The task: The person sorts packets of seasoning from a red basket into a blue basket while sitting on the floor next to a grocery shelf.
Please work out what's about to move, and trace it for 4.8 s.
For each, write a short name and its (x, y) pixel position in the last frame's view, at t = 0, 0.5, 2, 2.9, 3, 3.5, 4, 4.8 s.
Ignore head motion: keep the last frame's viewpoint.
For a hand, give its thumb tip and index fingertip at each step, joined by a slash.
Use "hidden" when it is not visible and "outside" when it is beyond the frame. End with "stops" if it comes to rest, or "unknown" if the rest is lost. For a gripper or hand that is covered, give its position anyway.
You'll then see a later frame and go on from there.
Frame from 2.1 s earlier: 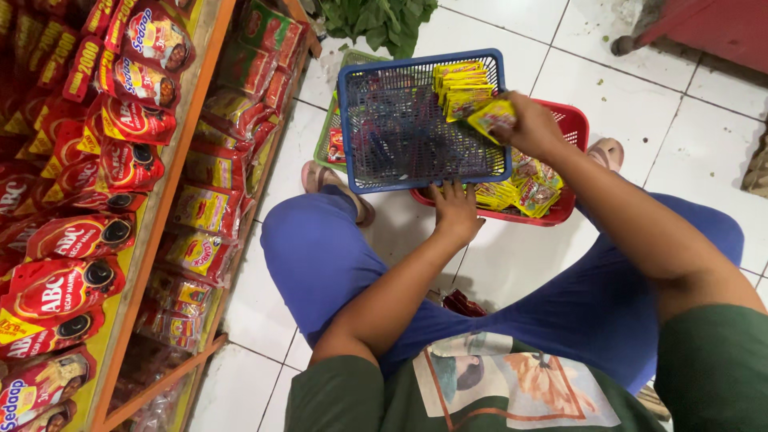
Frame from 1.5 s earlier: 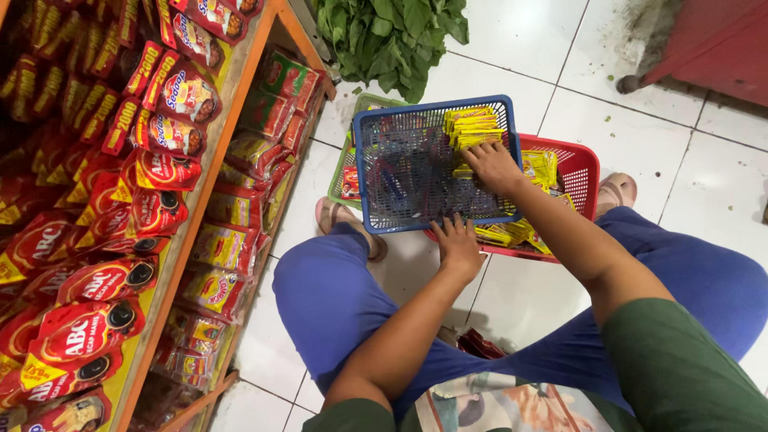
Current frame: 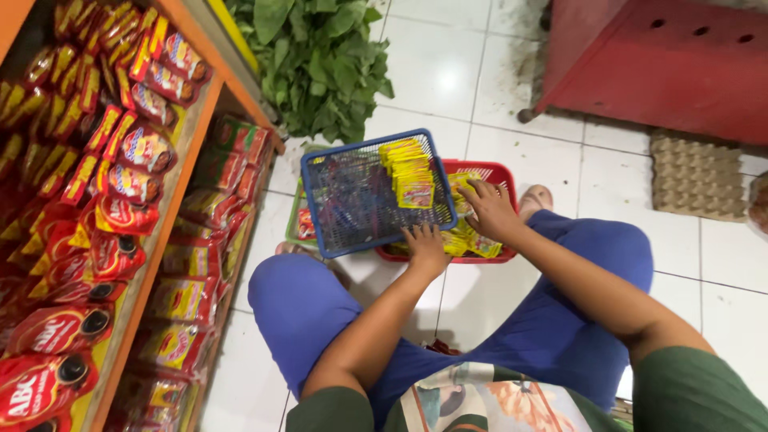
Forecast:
bunch of yellow seasoning packets: (466, 192) (471, 220) (490, 219) (442, 180) (443, 188) (443, 185) (446, 182) (460, 177)
left hand: (451, 257)/(434, 224) (457, 258)/(443, 223) (461, 261)/(447, 227) (435, 192)/(407, 171) (431, 190)/(422, 180) (430, 187)/(428, 175) (434, 188)/(435, 181) (438, 190)/(437, 179)
right hand: (468, 218)/(462, 189) (484, 238)/(489, 213) (504, 235)/(510, 223) (455, 197)/(452, 188) (457, 200)/(455, 191) (460, 197)/(457, 190) (467, 186)/(462, 181) (494, 163)/(493, 165)

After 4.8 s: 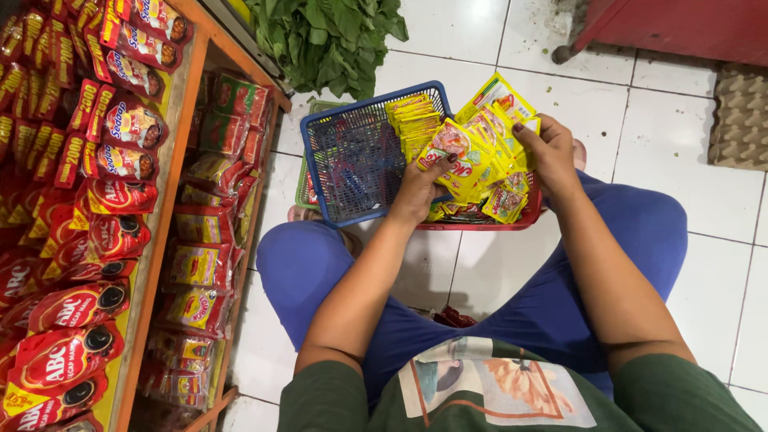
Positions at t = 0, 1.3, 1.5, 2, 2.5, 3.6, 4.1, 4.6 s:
bunch of yellow seasoning packets: (478, 144) (460, 156) (460, 155) (466, 150) (464, 157) (457, 145) (455, 144) (467, 145)
left hand: (452, 161)/(451, 147) (451, 157)/(437, 134) (451, 157)/(434, 126) (422, 145)/(458, 141) (436, 153)/(454, 144) (441, 158)/(438, 142) (426, 152)/(424, 141) (436, 151)/(442, 149)
right hand: (518, 127)/(516, 129) (470, 175)/(467, 147) (469, 164)/(465, 145) (470, 166)/(477, 138) (471, 162)/(478, 132) (488, 144)/(490, 124) (492, 145)/(490, 131) (500, 142)/(503, 121)

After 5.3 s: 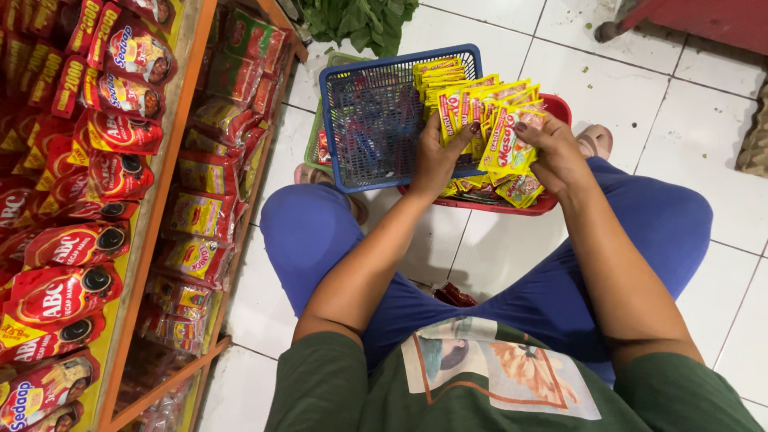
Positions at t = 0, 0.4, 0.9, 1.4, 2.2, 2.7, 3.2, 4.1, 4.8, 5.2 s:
bunch of yellow seasoning packets: (493, 122) (497, 120) (509, 125) (553, 117) (502, 157) (475, 149) (447, 195) (438, 127) (453, 122) (460, 113)
left hand: (472, 127)/(466, 113) (471, 128)/(472, 119) (483, 143)/(469, 128) (487, 147)/(480, 131) (452, 133)/(449, 128) (463, 136)/(461, 136) (460, 157)/(439, 142) (308, 345)/(396, 360) (418, 178)/(407, 176) (414, 180)/(401, 179)
right hand: (521, 128)/(514, 113) (523, 121)/(515, 110) (505, 128)/(499, 120) (519, 126)/(502, 117) (465, 161)/(477, 130) (471, 145)/(490, 116) (452, 201)/(452, 161) (459, 147)/(451, 123) (460, 146)/(454, 123) (461, 138)/(458, 111)

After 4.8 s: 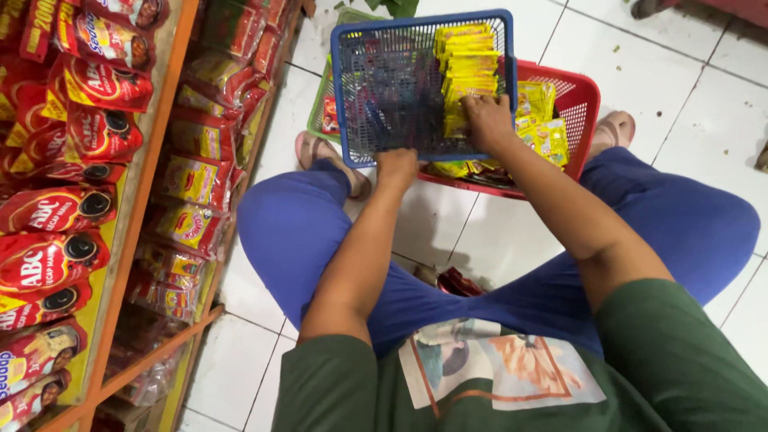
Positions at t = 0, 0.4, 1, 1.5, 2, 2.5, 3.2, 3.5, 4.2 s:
blue plastic basket: (425, 89) (413, 88) (413, 92) (410, 96) (415, 99) (390, 108) (433, 99) stops
bunch of yellow seasoning packets: (470, 106) (482, 98) (503, 79) (503, 79) (503, 79) (503, 79) hidden hidden hidden
bunch of yellow seasoning packets: hidden hidden (534, 122) (516, 122) (514, 121) (495, 117) (504, 128) (512, 106) (503, 94)
left hand: (423, 161)/(411, 159) (419, 164)/(404, 161) (409, 170)/(412, 165) (391, 171)/(391, 163) (407, 186)/(400, 151) (434, 174)/(423, 138) (517, 117)/(518, 108) (514, 114)/(509, 97) (504, 111)/(496, 82)
right hand: (470, 129)/(466, 104) (472, 121)/(472, 91) (546, 115)/(555, 111) (511, 144)/(519, 109) (507, 126)/(512, 112) (508, 124)/(517, 108) (525, 172)/(525, 141) (539, 125)/(587, 81) (516, 116)/(546, 75)

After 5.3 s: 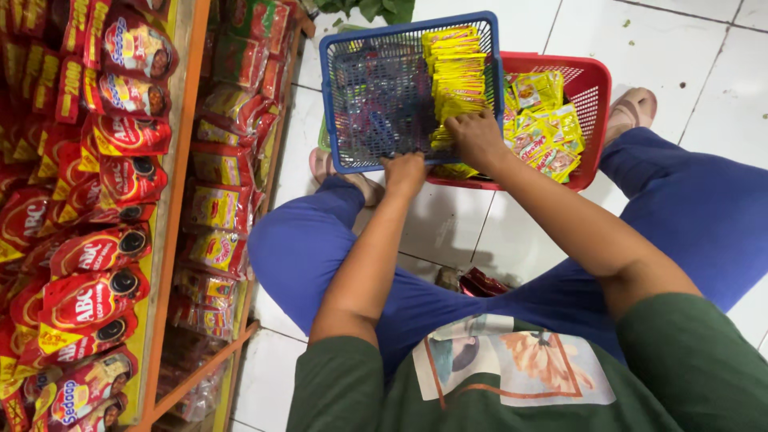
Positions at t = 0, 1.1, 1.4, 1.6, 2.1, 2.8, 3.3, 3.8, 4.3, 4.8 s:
blue plastic basket: (413, 92) (412, 95) (397, 91) (398, 94) (414, 82) (416, 77) (433, 79) (438, 83) (432, 82) (414, 94)
bunch of yellow seasoning packets: (457, 130) (462, 127) (457, 121) (477, 123) stops
bunch of yellow seasoning packets: hidden hidden hidden hidden hidden (547, 124) (553, 121) (546, 102) (539, 101) (535, 122)
left hand: (426, 163)/(418, 161) (427, 168)/(423, 163) (425, 165)/(417, 160) (428, 163)/(417, 158) (426, 153)/(424, 149) (428, 154)/(427, 141) (467, 161)/(442, 124) (471, 165)/(453, 128) (473, 162)/(455, 126) (514, 122)/(504, 116)
right hand: (452, 144)/(452, 128) (440, 146)/(441, 112) (445, 139)/(452, 100) (503, 119)/(518, 90) (500, 130)/(502, 125) (507, 126)/(502, 134) (548, 130)/(558, 118) (545, 112)/(564, 102) (540, 110)/(544, 107) (544, 123)/(549, 119)

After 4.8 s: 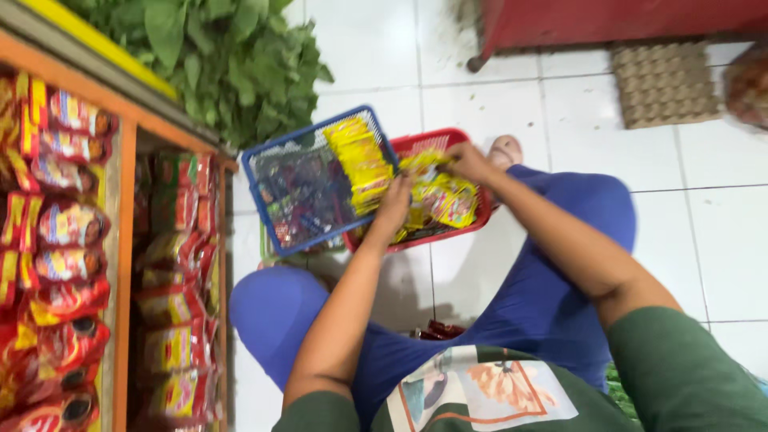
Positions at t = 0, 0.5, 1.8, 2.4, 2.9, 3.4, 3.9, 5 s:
bunch of yellow seasoning packets: (426, 172) (405, 182) (393, 150) (405, 151) (400, 154) (399, 153) (388, 168) (398, 180)
left hand: (408, 176)/(404, 174) (372, 172)/(390, 172) (386, 172)/(385, 160) (385, 169)/(389, 162) (383, 167)/(378, 160) (376, 170)/(379, 160) (377, 168)/(369, 159) (406, 182)/(391, 171)
right hand: (439, 170)/(442, 166) (438, 186)/(412, 175) (417, 144)/(426, 136) (420, 151)/(425, 134) (421, 158)/(420, 144) (419, 157)/(417, 141) (395, 174)/(395, 157) (410, 189)/(400, 157)

